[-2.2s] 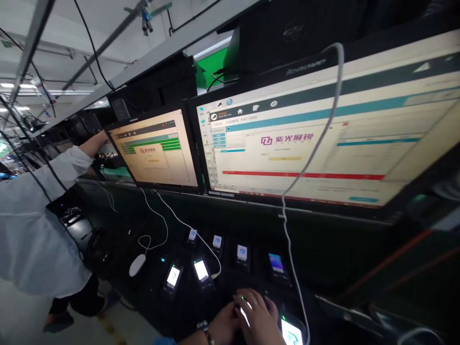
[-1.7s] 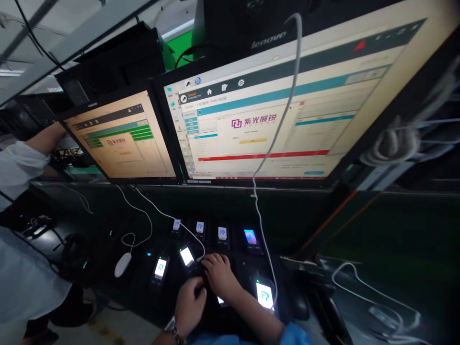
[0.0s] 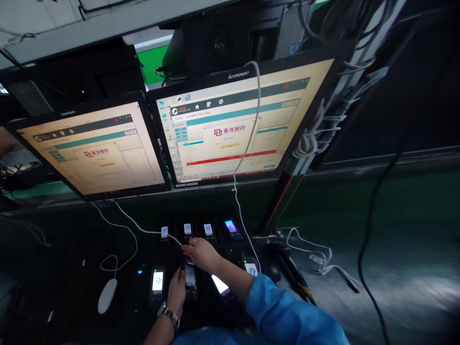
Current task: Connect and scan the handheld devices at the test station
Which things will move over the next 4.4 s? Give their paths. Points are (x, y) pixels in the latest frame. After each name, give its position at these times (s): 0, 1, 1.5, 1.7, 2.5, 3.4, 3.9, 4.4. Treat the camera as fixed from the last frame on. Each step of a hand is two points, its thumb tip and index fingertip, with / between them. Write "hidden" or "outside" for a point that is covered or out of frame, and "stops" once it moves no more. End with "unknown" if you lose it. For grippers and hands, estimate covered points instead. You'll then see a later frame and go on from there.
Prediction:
black handheld device: (221, 287) (221, 287) (223, 284) (226, 284) (200, 285) (175, 264) (177, 258) (178, 252)
white USB cable: (145, 230) (146, 240) (155, 225) (158, 225) (149, 229) (116, 236) (126, 232) (135, 229)
black barcode scanner: (139, 279) (139, 279) (139, 279) (139, 279) (139, 279) (139, 279) (126, 275) hidden
right hand: (185, 252)/(182, 249) (195, 256)/(193, 257) (198, 235)/(197, 235) (200, 238)/(199, 240) (192, 237)/(194, 235) (165, 268)/(170, 262) (170, 263)/(175, 259) (172, 256)/(176, 252)

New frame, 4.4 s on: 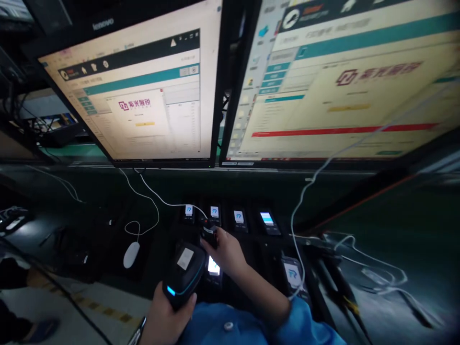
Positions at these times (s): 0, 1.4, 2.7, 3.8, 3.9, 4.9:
black handheld device: (210, 235) (218, 240) (180, 268) (182, 263) (180, 262) (177, 263)
white USB cable: (170, 204) (165, 213) (184, 215) (185, 211) (185, 211) (189, 208)
right hand: (204, 238)/(209, 235) (210, 245)/(210, 236) (204, 274)/(199, 272) (200, 270)/(199, 275) (200, 269)/(199, 274) (200, 272)/(192, 271)

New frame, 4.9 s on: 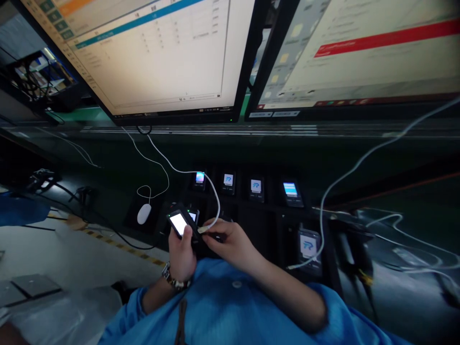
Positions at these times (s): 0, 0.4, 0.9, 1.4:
black handheld device: (181, 226) (183, 226) (187, 227) (184, 211)
white USB cable: (197, 172) (199, 172) (199, 173) (181, 169)
left hand: (187, 224)/(184, 214) (188, 223)/(188, 216) (195, 223)/(185, 215) (188, 211)/(186, 208)
right hand: (204, 236)/(196, 235) (203, 229)/(202, 234) (202, 229)/(205, 236) (219, 235)/(213, 231)

